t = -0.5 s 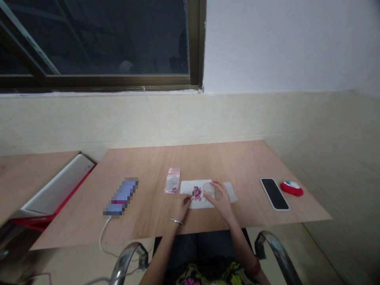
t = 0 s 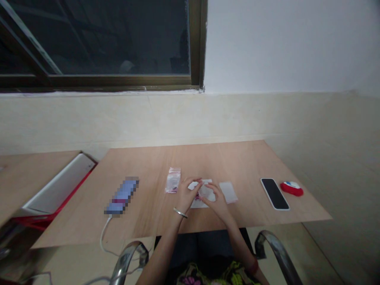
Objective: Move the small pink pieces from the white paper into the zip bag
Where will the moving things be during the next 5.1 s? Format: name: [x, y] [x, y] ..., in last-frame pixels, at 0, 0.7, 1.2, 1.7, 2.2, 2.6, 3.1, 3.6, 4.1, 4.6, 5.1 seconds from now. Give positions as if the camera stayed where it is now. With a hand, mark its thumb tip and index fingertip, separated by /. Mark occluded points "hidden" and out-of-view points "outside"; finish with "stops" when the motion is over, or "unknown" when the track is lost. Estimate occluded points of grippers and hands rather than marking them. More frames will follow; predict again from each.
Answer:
left hand: [201, 183]/[201, 180] [195, 198]/[196, 195] [195, 186]/[194, 180] [196, 190]/[197, 188] [194, 194]/[196, 191] [193, 189]/[191, 185] [205, 195]/[206, 192] [199, 190]/[201, 194] [199, 189]/[199, 187] [197, 189]/[199, 195] [201, 193]/[203, 195]
right hand: [203, 197]/[206, 186] [205, 196]/[208, 185] [203, 198]/[205, 186] [206, 196]/[209, 185] [207, 195]/[210, 185] [205, 196]/[207, 187] [204, 197]/[207, 187] [207, 192]/[207, 189] [212, 189]/[210, 190] stops

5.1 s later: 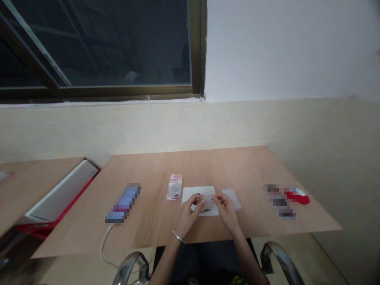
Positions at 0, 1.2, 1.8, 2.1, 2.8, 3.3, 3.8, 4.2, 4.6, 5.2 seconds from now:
small clear zip bag: [207, 203] [206, 206] [205, 204] [204, 205] [191, 200] [176, 192] stops
left hand: [204, 201]/[205, 202] [206, 201]/[208, 204] [203, 198]/[204, 200] [202, 199]/[203, 201] [187, 194]/[188, 195] [173, 189]/[173, 187] [173, 190]/[169, 183] [190, 192]/[188, 182] [229, 213]/[236, 205] [228, 201]/[230, 199]
right hand: [214, 197]/[212, 199] [208, 200]/[206, 200] [208, 199]/[206, 199] [208, 199]/[206, 201] [197, 196]/[191, 195] [184, 201]/[185, 192] [177, 202]/[174, 194] [198, 197]/[198, 189] [231, 205]/[234, 196] [239, 198]/[238, 197]

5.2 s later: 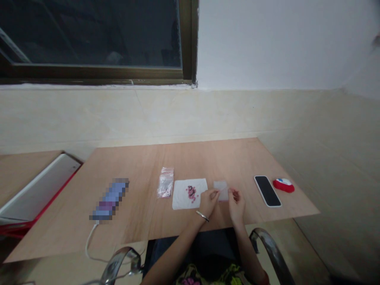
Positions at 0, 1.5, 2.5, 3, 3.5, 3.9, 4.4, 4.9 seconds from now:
small clear zip bag: [222, 192] [200, 200] [196, 204] [196, 204] [193, 201] [198, 202] stops
left hand: [219, 193]/[221, 192] [200, 197]/[202, 198] [196, 199]/[198, 200] [196, 200]/[198, 201] [191, 198]/[194, 195] [193, 202]/[196, 191] [192, 198]/[196, 196] [196, 201]/[198, 195]
right hand: [229, 191]/[229, 189] [204, 196]/[199, 201] [197, 198]/[195, 204] [198, 199]/[196, 205] [197, 201]/[195, 207] [197, 205]/[194, 199] [198, 207]/[195, 187] [195, 207]/[193, 188]

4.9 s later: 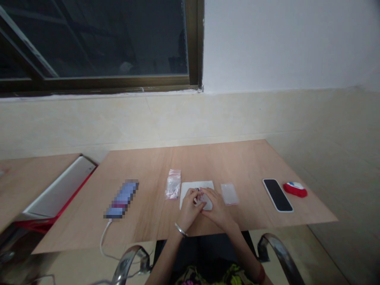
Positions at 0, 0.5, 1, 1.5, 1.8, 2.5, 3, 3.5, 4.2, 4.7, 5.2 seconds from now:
small clear zip bag: [205, 200] [211, 193] [220, 193] [212, 197] [210, 195] [211, 194] [208, 195] [210, 193] stops
left hand: [203, 202]/[205, 196] [200, 196]/[202, 193] [200, 203]/[200, 203] [207, 193]/[208, 190] [196, 190]/[198, 184] [194, 192]/[196, 189] [197, 187]/[197, 181] [191, 196]/[192, 189] [193, 178]/[192, 173] unknown
right hand: [203, 208]/[200, 189] [209, 197]/[214, 183] [211, 196]/[220, 182] [205, 200]/[209, 186] [206, 200]/[211, 186] [206, 200]/[211, 187] [203, 201]/[208, 187] [205, 198]/[210, 186] stops

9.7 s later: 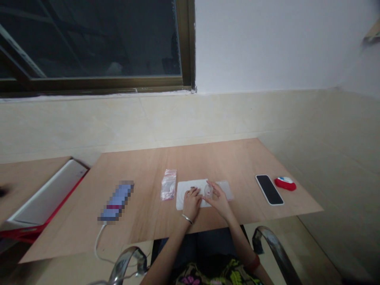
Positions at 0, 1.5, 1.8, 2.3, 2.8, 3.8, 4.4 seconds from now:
small clear zip bag: [208, 191] [205, 193] [204, 193] [204, 191] [202, 191] [202, 187] [203, 192]
left hand: [201, 198]/[204, 198] [191, 200]/[191, 198] [192, 198]/[192, 198] [191, 196]/[191, 196] [193, 188]/[195, 185] [196, 177]/[196, 178] [199, 190]/[199, 191]

